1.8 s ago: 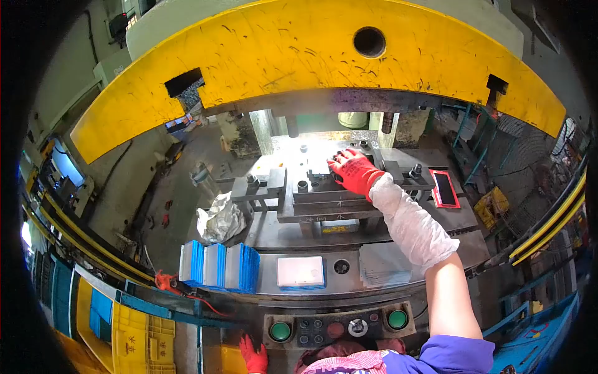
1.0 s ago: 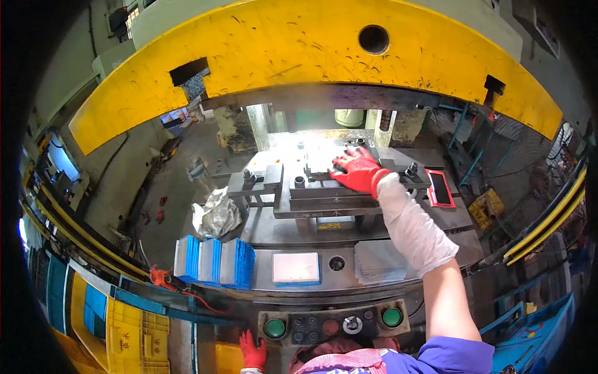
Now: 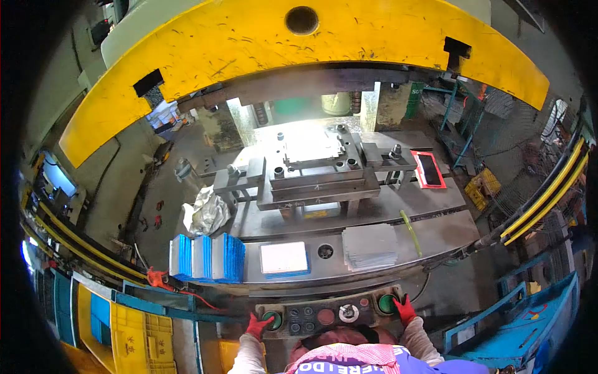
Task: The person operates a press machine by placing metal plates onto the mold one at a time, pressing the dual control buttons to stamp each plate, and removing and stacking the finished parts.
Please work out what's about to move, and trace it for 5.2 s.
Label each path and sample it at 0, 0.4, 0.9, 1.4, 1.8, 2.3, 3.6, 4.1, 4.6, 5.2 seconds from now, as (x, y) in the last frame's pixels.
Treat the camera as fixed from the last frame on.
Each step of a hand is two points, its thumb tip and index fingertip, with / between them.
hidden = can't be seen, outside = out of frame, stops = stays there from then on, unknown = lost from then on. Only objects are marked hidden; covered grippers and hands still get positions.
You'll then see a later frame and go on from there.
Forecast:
thin metal plate: (311, 147) (311, 147) (311, 147) (311, 147) (311, 147) (311, 147) (272, 246) (281, 255) stops
left hand: (272, 319)/(255, 310) (274, 320)/(252, 310) (275, 321)/(251, 310) (275, 321)/(249, 308) (274, 320)/(251, 309) (299, 285)/(286, 252) (270, 255)/(254, 229) (275, 270)/(252, 246) (289, 280)/(292, 261) (285, 274)/(290, 261)
right hand: (393, 302)/(407, 295) (387, 304)/(403, 294) (386, 305)/(405, 295) (385, 306)/(405, 295) (386, 304)/(402, 295) (437, 261)/(456, 247) (376, 260)/(381, 240) stops

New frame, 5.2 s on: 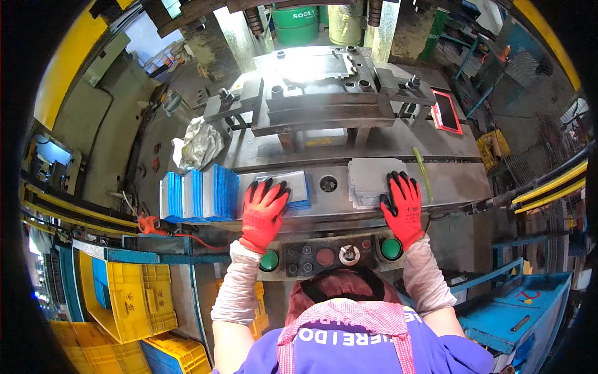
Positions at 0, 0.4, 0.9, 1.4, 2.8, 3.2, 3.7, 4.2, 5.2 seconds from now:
thin metal plate: (377, 177) (377, 177) (378, 178) (376, 175) (314, 67) stops
left hand: (282, 210)/(287, 195) (281, 210)/(286, 197) (279, 213)/(291, 194) (266, 235)/(257, 210) (263, 271)/(245, 263) (269, 258)/(246, 251) stops
right hand: (384, 202)/(392, 177) (385, 202)/(392, 177) (384, 200)/(393, 161) (387, 197)/(371, 152) (306, 84)/(316, 66) (390, 132)/(402, 100) (399, 246)/(411, 240) (389, 251)/(409, 242) (389, 250)/(405, 244)

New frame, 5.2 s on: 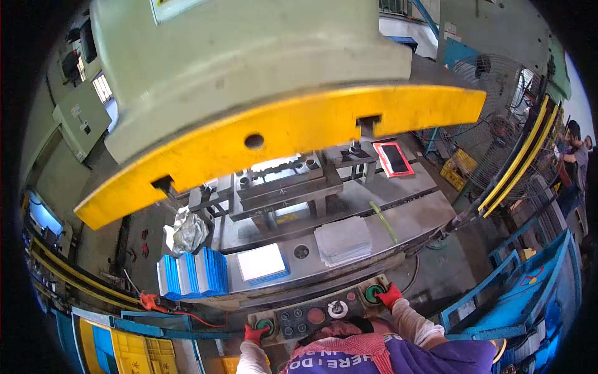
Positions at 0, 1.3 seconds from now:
thin metal plate: (276, 163) (285, 225)
left hand: (269, 328)/(247, 323) (274, 231)/(283, 214)
right hand: (374, 295)/(390, 286) (397, 255)/(410, 232)

